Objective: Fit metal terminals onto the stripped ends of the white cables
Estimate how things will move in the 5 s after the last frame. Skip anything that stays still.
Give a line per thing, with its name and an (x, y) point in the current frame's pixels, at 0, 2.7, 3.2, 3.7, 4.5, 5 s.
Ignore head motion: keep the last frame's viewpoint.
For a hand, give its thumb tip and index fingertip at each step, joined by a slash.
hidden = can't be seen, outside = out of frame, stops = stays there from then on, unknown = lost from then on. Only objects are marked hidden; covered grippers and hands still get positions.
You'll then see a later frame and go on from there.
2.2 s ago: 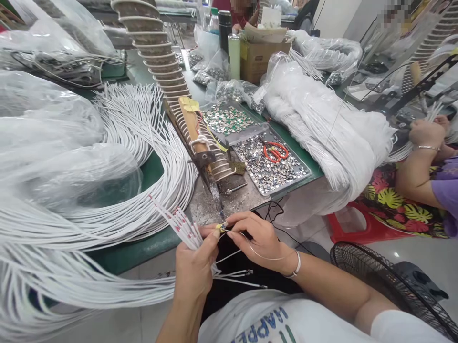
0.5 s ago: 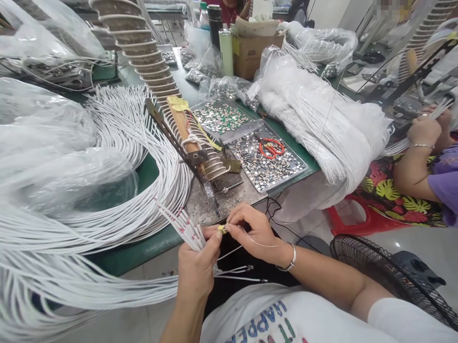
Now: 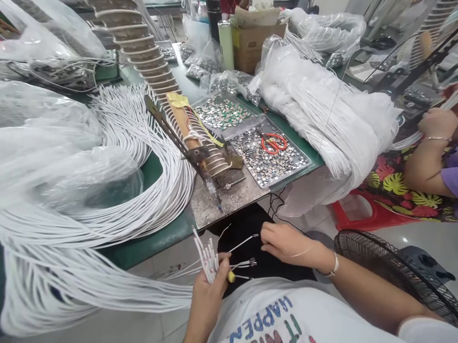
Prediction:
bundle of white cables: (209, 263) hidden hidden (195, 249) (203, 252) (191, 250)
thin solder wire: (297, 254) (297, 176) (293, 167) (301, 188) (279, 251) (281, 263)
small metal terminal: hidden hidden hidden (266, 182) (237, 247) (230, 237)
right hand: (264, 248)/(266, 247) (269, 160)/(273, 160) (270, 155)/(268, 154) (267, 185)/(266, 185) (242, 248)/(238, 249) (249, 244)/(238, 240)

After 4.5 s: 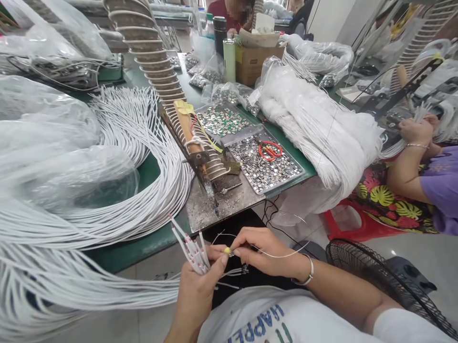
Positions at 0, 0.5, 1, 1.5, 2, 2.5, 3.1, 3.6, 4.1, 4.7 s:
bundle of white cables: (197, 256) (186, 254) (183, 235) (182, 230) (183, 235) (184, 231) (181, 226) (185, 231) (182, 251) (209, 256)
thin solder wire: (273, 256) (275, 268) (276, 256) (272, 251) (268, 254) (270, 252) (268, 246) (268, 249) (273, 251) (261, 277)
small metal terminal: (232, 252) (225, 242) (222, 221) (220, 216) (220, 221) (220, 221) (218, 214) (219, 221) (235, 232) hidden
left hand: (225, 254)/(224, 262) (217, 245)/(216, 253) (212, 226)/(211, 234) (212, 221)/(209, 229) (212, 226)/(209, 234) (214, 226)/(209, 234) (212, 219)/(207, 229) (214, 226)/(209, 233) (203, 242)/(208, 256) (233, 268)/(222, 237)
right hand: (237, 253)/(233, 254) (245, 248)/(234, 244) (242, 238)/(247, 242) (237, 230)/(241, 237) (236, 237)/(241, 241) (235, 235)/(240, 239) (233, 227)/(239, 232) (233, 232)/(240, 237) (243, 230)/(249, 237) (222, 272)/(217, 272)

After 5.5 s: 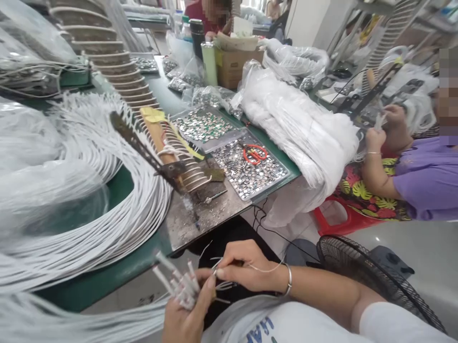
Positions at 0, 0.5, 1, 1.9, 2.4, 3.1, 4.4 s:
bundle of white cables: (184, 289) (178, 278) (173, 268) (180, 281) (168, 266) (161, 251) (169, 260)
thin solder wire: (262, 271) (284, 185) (275, 204) (264, 278) (260, 280) (246, 271) (250, 277)
small metal terminal: hidden hidden (245, 201) (217, 268) (211, 244) (202, 232) (207, 247)
right hand: (217, 279)/(221, 281) (259, 170)/(256, 171) (247, 201)/(247, 201) (222, 270)/(217, 270) (225, 255)/(224, 257) (215, 242)/(216, 248) (219, 257)/(217, 260)

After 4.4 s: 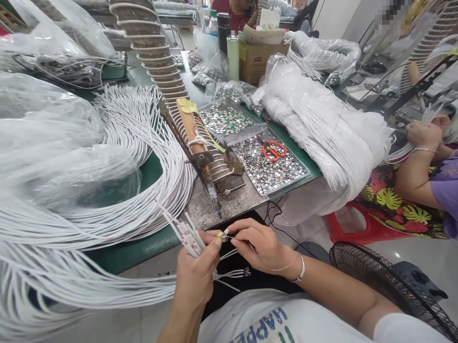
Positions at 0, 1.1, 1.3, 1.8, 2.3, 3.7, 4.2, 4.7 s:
bundle of white cables: (191, 240) (187, 227) (190, 233) (189, 256) (214, 263) hidden hidden (193, 252)
thin solder wire: (266, 267) (262, 257) (264, 260) (292, 254) (266, 280) (302, 216) (297, 168) (299, 207)
small metal terminal: (225, 233) (221, 221) (222, 228) (255, 244) hidden hidden hidden hidden
left hand: (220, 238)/(217, 247) (218, 225)/(213, 232) (219, 230)/(215, 238) (212, 253)/(209, 264) (239, 267)/(227, 270) unknown
right hand: (236, 244)/(235, 246) (231, 231)/(232, 233) (233, 235)/(234, 237) (257, 238)/(258, 243) (225, 273)/(222, 272) (274, 200)/(268, 200) (278, 159)/(276, 161) (267, 202)/(263, 202)

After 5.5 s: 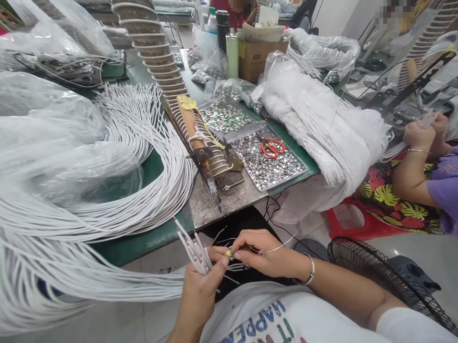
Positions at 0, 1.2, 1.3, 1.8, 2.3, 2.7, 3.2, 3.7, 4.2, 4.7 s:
bundle of white cables: (200, 257) (187, 223) (186, 221) (187, 226) (187, 221) (184, 218) (189, 222) (200, 234) (197, 252) (208, 260)
thin solder wire: (272, 250) (270, 244) (271, 243) (271, 245) (269, 243) (267, 238) (267, 240) (269, 237) (288, 252) (273, 268)
small metal terminal: (233, 253) (222, 213) (222, 212) (223, 216) (221, 214) (220, 210) (222, 214) (233, 231) (249, 241) hidden
left hand: (227, 257)/(224, 268) (214, 217)/(214, 226) (215, 217)/(214, 225) (215, 220)/(212, 227) (217, 218)/(212, 224) (216, 215)/(211, 222) (218, 217)/(213, 225) (223, 232)/(225, 237) (220, 267)/(214, 242) (222, 266)/(223, 255)
right hand: (235, 255)/(233, 258) (239, 226)/(241, 232) (238, 226)/(241, 231) (238, 229)/(241, 235) (236, 228)/(238, 232) (234, 222)/(236, 228) (236, 227)/(239, 231) (236, 228)/(240, 233) (260, 238)/(252, 240) (243, 259)/(229, 266)

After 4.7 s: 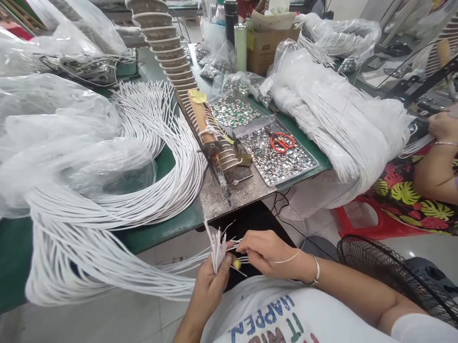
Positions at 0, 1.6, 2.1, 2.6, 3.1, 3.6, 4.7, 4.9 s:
bundle of white cables: (218, 251) hidden hidden hidden (205, 236) (202, 238) (192, 214) (192, 215)
thin solder wire: (282, 261) (297, 210) (296, 163) (299, 166) (276, 244) (278, 248) (271, 241) (272, 241)
small metal terminal: hidden hidden hidden (271, 151) (238, 237) (238, 239) (231, 205) (231, 207)
right hand: (252, 251)/(238, 256) (262, 206)/(262, 212) (271, 154)/(270, 157) (272, 157)/(270, 161) (241, 240)/(236, 240) (243, 241)/(236, 240) (242, 214)/(243, 219) (242, 214)/(243, 219)

